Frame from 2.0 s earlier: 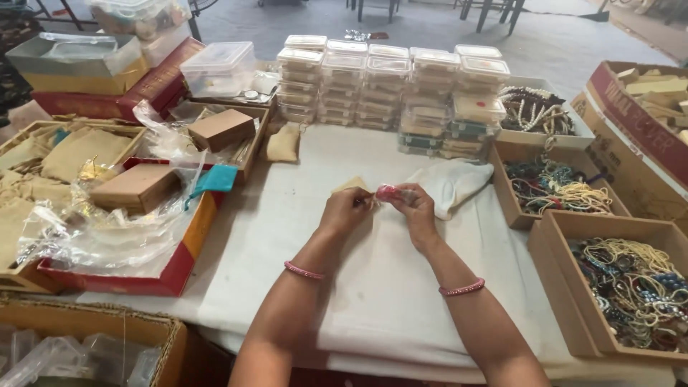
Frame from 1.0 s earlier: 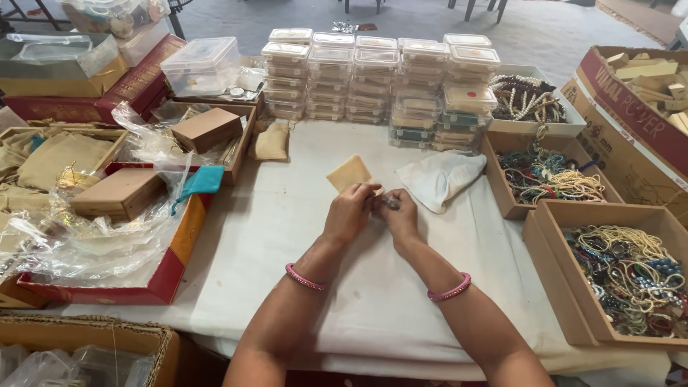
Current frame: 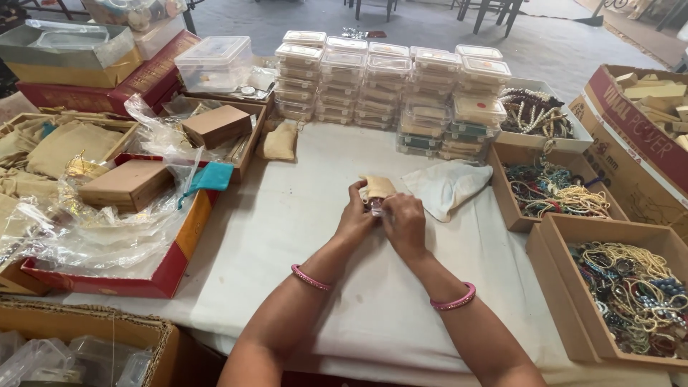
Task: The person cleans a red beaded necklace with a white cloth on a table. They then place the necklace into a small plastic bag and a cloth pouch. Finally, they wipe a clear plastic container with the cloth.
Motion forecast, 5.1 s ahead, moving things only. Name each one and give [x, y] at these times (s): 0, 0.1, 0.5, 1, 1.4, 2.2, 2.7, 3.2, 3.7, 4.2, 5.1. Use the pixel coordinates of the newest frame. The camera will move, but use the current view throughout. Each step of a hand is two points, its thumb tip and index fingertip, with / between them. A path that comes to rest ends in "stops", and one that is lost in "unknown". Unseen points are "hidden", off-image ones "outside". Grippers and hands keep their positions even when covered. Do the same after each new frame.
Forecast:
beige cloth pouch: [377, 188] [375, 193] [370, 193] [382, 194] [376, 201] [383, 207] [382, 207] [374, 203] [374, 208] [370, 218] [373, 205]
left hand: [383, 206]/[364, 180] [380, 206]/[358, 184] [364, 208]/[363, 202] [367, 212]/[363, 192] [371, 219]/[370, 192] [379, 220]/[372, 208] [384, 219]/[373, 207] [367, 189]/[365, 188] [377, 200]/[373, 194] [364, 203]/[352, 172] [350, 188]/[345, 181]
right hand: [385, 209]/[388, 205] [384, 215]/[382, 209] [384, 217]/[380, 196] [385, 217]/[381, 204] [384, 217]/[381, 206] [387, 219]/[385, 197] [390, 214]/[389, 203] [380, 208]/[380, 191] [383, 198]/[384, 188] [387, 200]/[398, 180] [349, 244]/[352, 207]

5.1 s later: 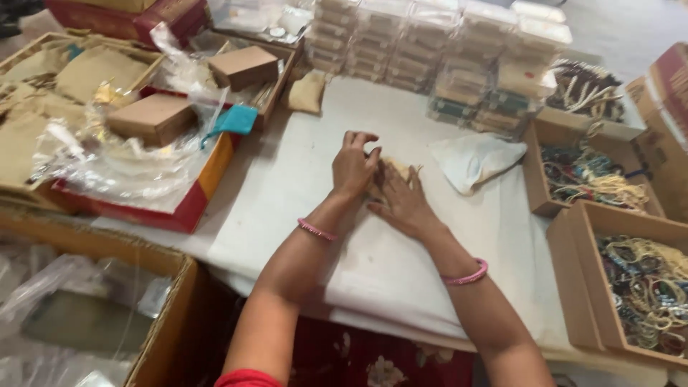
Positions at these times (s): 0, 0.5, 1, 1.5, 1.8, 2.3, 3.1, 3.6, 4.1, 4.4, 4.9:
beige cloth pouch: [397, 171] [394, 172] [394, 172] [394, 172] [394, 172] [394, 172] [439, 180] [486, 184] [506, 189] stops
white wiping cloth: [475, 159] [475, 159] [475, 159] [475, 159] [475, 159] [475, 159] [434, 144] [493, 155] [420, 148] [439, 143] [413, 162]
clear plastic container with red dot: hidden hidden hidden outside [226, 189] [411, 170] [405, 166] [428, 175] [404, 177] [415, 173] hidden
left hand: [378, 149]/[374, 140] [161, 143]/[140, 127] [80, 375]/[32, 348] outside [210, 180]/[225, 140] [413, 150]/[395, 133] [399, 179]/[406, 153] [421, 204]/[416, 153] [403, 199]/[403, 140] [413, 206]/[405, 138] [408, 205]/[401, 133]
right hand: [368, 205]/[377, 169] [396, 180]/[397, 163] [385, 178]/[390, 162] [390, 188]/[392, 162] [416, 192]/[413, 176] [463, 166]/[478, 150] [435, 178]/[425, 168] [482, 175]/[487, 177] [401, 187]/[402, 161] [418, 181]/[437, 155] [413, 181]/[411, 179]

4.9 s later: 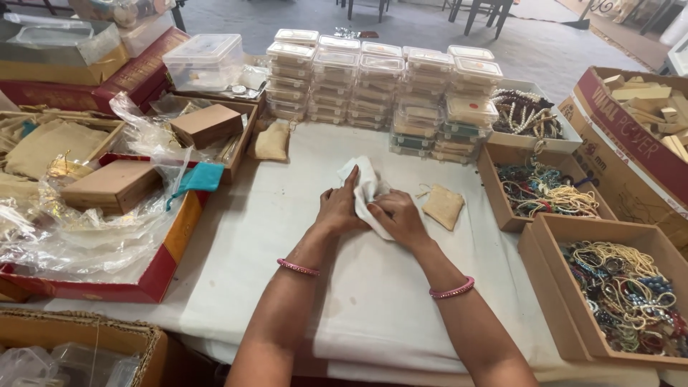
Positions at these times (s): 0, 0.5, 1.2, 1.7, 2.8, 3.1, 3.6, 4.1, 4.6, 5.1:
white wiping cloth: [367, 191] [400, 172] [414, 173] [409, 195] [378, 192] [394, 183] [411, 181] [372, 180] [376, 181] [386, 175]
clear plastic container with red dot: hidden hidden [380, 198] [372, 200] [354, 185] [361, 189] [380, 194] [377, 211] [373, 230] [373, 197]
left hand: [370, 232]/[352, 166] [367, 224]/[377, 169] [368, 222]/[379, 166] [362, 222]/[369, 163] [363, 186]/[346, 161] [366, 185]/[353, 176] [379, 197]/[358, 164] [353, 173]/[377, 169] [354, 172]/[378, 165] [361, 178]/[377, 165]
right hand: [368, 209]/[368, 207] [375, 210]/[371, 198] [401, 199]/[389, 185] [384, 215]/[383, 207] [377, 209]/[377, 193] [393, 201]/[389, 193] [412, 191]/[415, 183] [356, 218]/[359, 182] [370, 204]/[377, 171] [372, 201]/[384, 172]

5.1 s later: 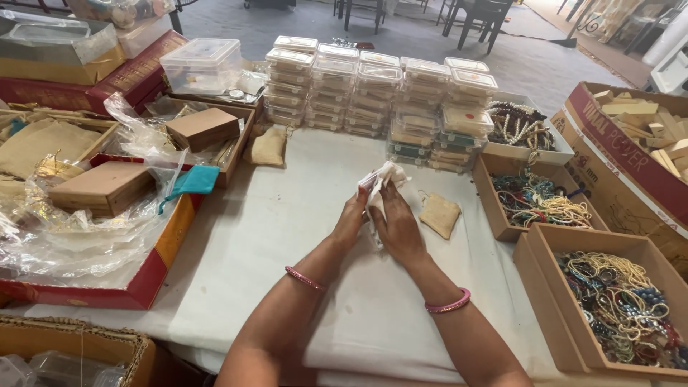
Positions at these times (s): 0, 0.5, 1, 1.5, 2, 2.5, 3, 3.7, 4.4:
white wiping cloth: [385, 183] [367, 205] [372, 187] [376, 202] [394, 190] [372, 191] [390, 185] [378, 189] [375, 192]
left hand: [359, 186]/[375, 173] [351, 182]/[369, 176] [346, 181]/[383, 185] [351, 183]/[383, 182] [355, 183]/[384, 190] [351, 180]/[387, 187] [347, 179]/[380, 181] [349, 178]/[386, 181] [356, 182]/[385, 184]
right hand: [370, 208]/[383, 180] [360, 222]/[367, 205] [360, 218]/[357, 203] [377, 207]/[382, 187] [386, 200]/[388, 188] [374, 218]/[366, 207] [385, 208]/[379, 190] [377, 217]/[369, 204] [373, 217]/[368, 203]

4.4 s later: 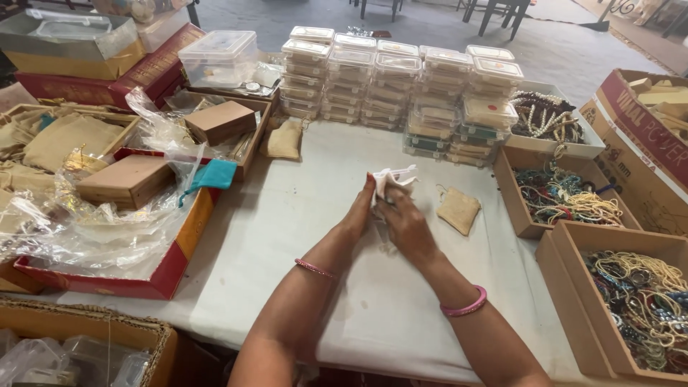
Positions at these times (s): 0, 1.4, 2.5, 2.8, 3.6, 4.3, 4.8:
white wiping cloth: [388, 186] [382, 187] [405, 202] [410, 205] [369, 184] [391, 215] [381, 208]
clear plastic container with red dot: [387, 209] [383, 204] [404, 180] [410, 203] [374, 163] [403, 182] [388, 167]
left hand: [368, 175]/[398, 177] [362, 171]/[394, 179] [395, 192]/[396, 181] [398, 198]/[394, 172] [357, 167]/[375, 172] [387, 189]/[397, 187] [374, 178]/[382, 174]
right hand: [385, 211]/[380, 197] [389, 219]/[373, 210] [395, 209]/[403, 197] [388, 207]/[396, 191] [375, 206]/[361, 194] [390, 197]/[392, 199] [387, 196]/[387, 186]

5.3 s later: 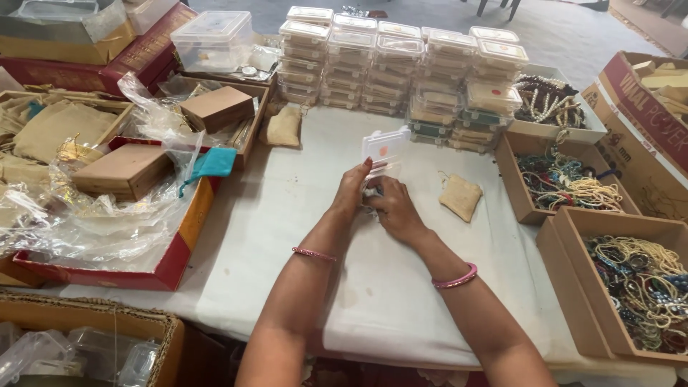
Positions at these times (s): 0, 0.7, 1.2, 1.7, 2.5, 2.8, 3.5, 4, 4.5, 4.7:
white wiping cloth: [371, 198] [374, 186] [371, 215] [368, 184] [373, 205] [378, 185] [386, 203] [417, 175] [399, 167] [385, 172]
clear plastic container with red dot: [385, 159] [377, 152] [388, 158] [383, 158] [387, 155] [348, 141] [398, 164] [379, 164] [385, 140] [386, 147]
left hand: [369, 160]/[383, 164] [363, 157]/[378, 161] [378, 172]/[382, 164] [367, 161]/[373, 157] [379, 167]/[380, 160] [347, 152]/[353, 145] [394, 176]/[392, 166] [361, 157]/[363, 153] [379, 164]/[382, 143] [358, 154]/[389, 151]
right hand: [375, 204]/[361, 202] [381, 190]/[382, 177] [370, 194]/[373, 182] [369, 202]/[364, 192] [372, 191]/[383, 169] [377, 187]/[384, 173] [390, 184]/[393, 174] [419, 169]/[429, 156] [381, 182]/[390, 166] [371, 192]/[383, 165]

